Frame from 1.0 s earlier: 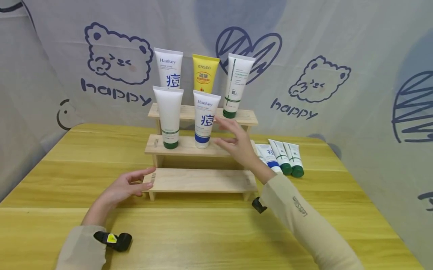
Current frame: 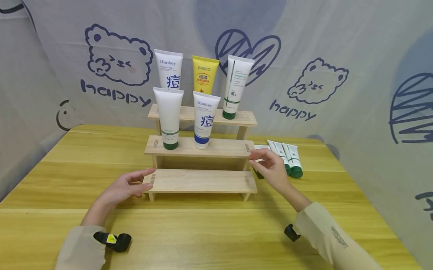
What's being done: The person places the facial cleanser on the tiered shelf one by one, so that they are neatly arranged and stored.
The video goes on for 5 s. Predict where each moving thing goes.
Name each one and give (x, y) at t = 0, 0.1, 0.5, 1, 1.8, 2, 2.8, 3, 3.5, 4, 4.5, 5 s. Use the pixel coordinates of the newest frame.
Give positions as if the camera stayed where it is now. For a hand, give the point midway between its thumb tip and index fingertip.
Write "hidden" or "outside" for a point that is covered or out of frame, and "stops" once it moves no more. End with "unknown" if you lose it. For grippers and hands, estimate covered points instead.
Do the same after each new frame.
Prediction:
white tube with green cap: (293, 160) (293, 160) (293, 160) (293, 160) (293, 160) (293, 160) (294, 160) (293, 160) (294, 160) (297, 162) (304, 158) (310, 154)
right hand: (247, 156) (250, 160) (261, 171) (271, 176) (290, 162) (291, 160) (287, 158) (287, 159) (289, 161) (291, 162) (295, 160) (296, 154)

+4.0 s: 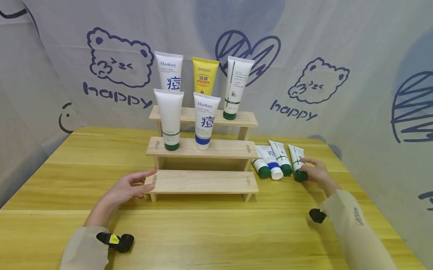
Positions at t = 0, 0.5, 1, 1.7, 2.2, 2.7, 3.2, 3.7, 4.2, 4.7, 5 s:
white tube with green cap: (298, 162) (305, 158) (311, 154) (305, 147) (292, 140) (279, 131) (266, 124) (254, 120) (240, 121) (232, 123) (234, 123)
right hand: (293, 163) (297, 160) (297, 154) (297, 148) (284, 142) (272, 135) (260, 132) (246, 127) (233, 128) (227, 132) (228, 132)

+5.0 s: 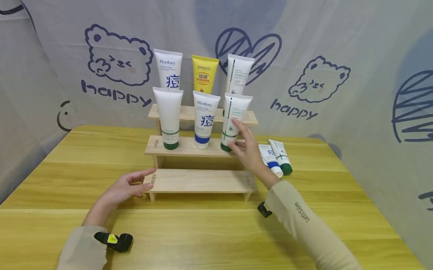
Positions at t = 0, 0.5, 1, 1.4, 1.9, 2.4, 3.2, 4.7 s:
right hand: (228, 131) (232, 138) (243, 149) (252, 160) (259, 168) (270, 166) (285, 160) (277, 157)

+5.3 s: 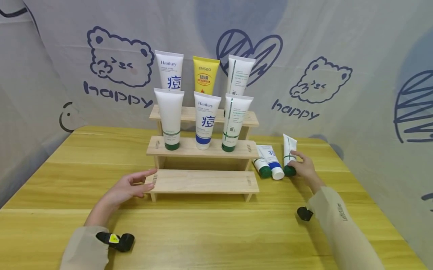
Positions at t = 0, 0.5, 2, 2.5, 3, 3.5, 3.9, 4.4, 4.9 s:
white tube with green cap: (290, 155) (300, 153) (294, 150) (282, 153) (260, 157) (237, 158) (221, 158) (197, 155) (184, 155)
right hand: (284, 156) (292, 154) (285, 151) (273, 155) (252, 160) (231, 162) (216, 162) (193, 160) (180, 159)

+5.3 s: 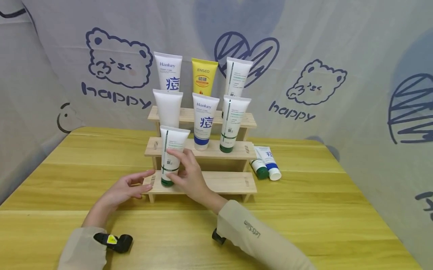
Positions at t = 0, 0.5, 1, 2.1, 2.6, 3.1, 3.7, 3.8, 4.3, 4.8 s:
right hand: (169, 161) (161, 165) (166, 168) (197, 177) (215, 177) (232, 180) (251, 181) (253, 182) (262, 172) (269, 162)

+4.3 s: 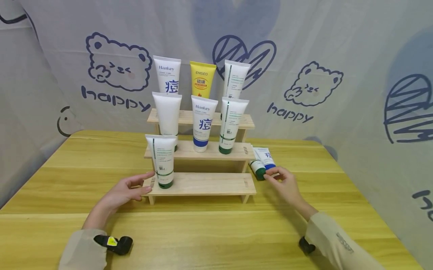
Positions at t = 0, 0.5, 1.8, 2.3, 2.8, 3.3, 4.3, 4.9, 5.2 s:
white Hankey tube with blue band: (267, 160) (267, 160) (267, 163) (267, 163) (270, 164) (277, 163) (285, 158) (285, 156) (281, 153)
right hand: (261, 172) (268, 163) (264, 158) (263, 159) (267, 160) (274, 159) (277, 156) stops

